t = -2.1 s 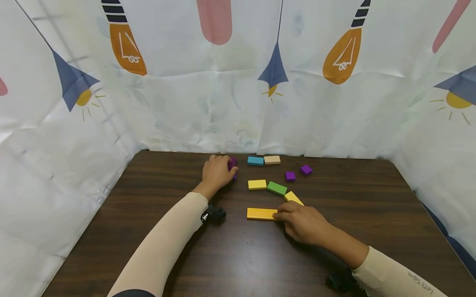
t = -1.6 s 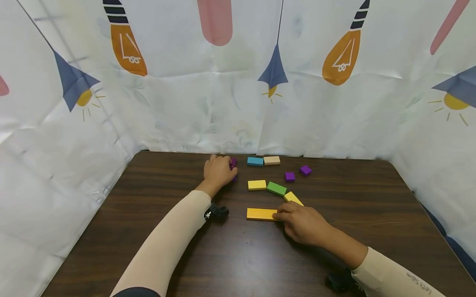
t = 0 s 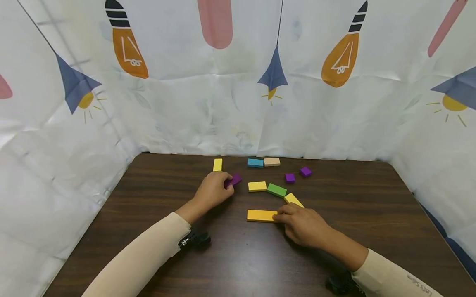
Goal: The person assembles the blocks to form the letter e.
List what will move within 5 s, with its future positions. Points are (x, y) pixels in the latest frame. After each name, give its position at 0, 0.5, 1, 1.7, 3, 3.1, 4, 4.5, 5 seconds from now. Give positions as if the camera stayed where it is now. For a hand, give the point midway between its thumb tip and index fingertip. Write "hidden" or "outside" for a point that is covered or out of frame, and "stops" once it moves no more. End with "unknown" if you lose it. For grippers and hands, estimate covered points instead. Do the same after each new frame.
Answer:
dark purple rectangular block: (234, 180) (237, 189) (239, 192) stops
left hand: (224, 184) (225, 192) (228, 195) (231, 196) (216, 182) (215, 183) (211, 183) (210, 184) (212, 189)

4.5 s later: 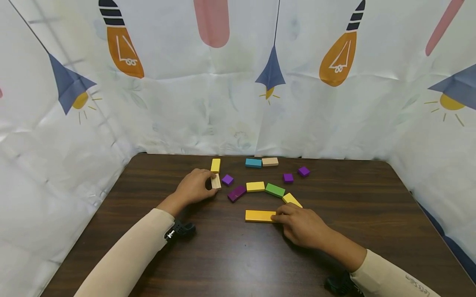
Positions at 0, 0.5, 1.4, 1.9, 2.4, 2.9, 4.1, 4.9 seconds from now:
plain wooden block: (216, 181) (218, 185) (224, 205) (227, 212) stops
left hand: (207, 185) (210, 190) (215, 210) (217, 217) (218, 217) (218, 217) (226, 211) (228, 213)

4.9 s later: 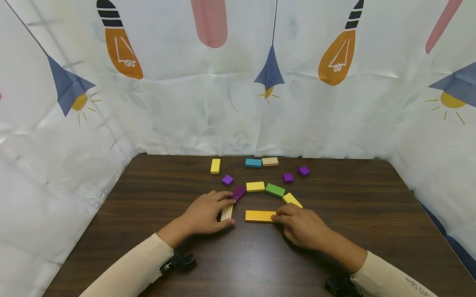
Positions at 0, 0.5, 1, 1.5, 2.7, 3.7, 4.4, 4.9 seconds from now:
small purple square block: (228, 180) (228, 180) (228, 180) (228, 180) (228, 180) (231, 188) (238, 206) (240, 212)
left hand: (228, 214) (221, 215) (220, 219) (220, 212) (220, 183) (221, 192) (228, 209) (230, 216)

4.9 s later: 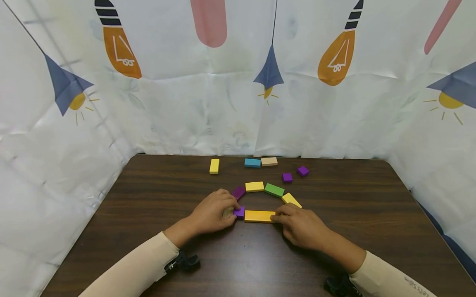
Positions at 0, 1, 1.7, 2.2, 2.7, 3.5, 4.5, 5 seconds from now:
yellow rectangular block: (214, 166) (214, 166) (214, 166) (214, 166) (215, 166) (215, 166) (215, 172) (220, 183)
left hand: (230, 216) (231, 218) (216, 189) (208, 175) (207, 170) (205, 169) (205, 176) (210, 188)

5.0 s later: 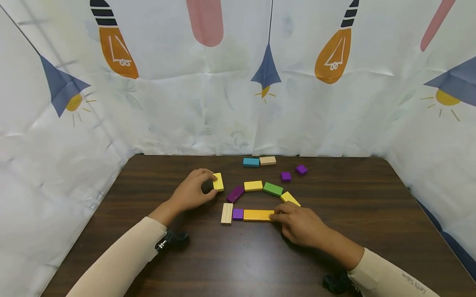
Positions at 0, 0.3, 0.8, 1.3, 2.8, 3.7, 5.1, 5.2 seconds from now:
yellow rectangular block: (218, 182) (220, 189) (223, 203) (225, 218) (229, 238) (230, 236) (230, 236) (229, 242)
left hand: (208, 188) (211, 195) (213, 212) (215, 227) (219, 248) (219, 247) stops

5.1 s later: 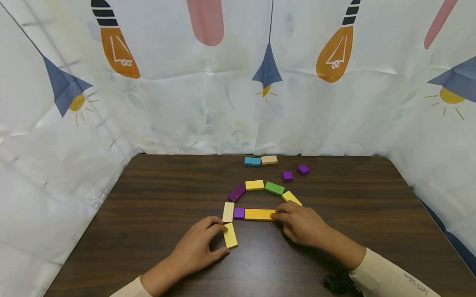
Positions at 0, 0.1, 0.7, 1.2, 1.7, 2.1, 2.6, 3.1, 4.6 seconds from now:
left hand: (220, 245) (220, 242) (242, 225) (248, 224) stops
right hand: (271, 223) (271, 223) (271, 223) (271, 223) (270, 224) (270, 220) (286, 189) (282, 168) (270, 162)

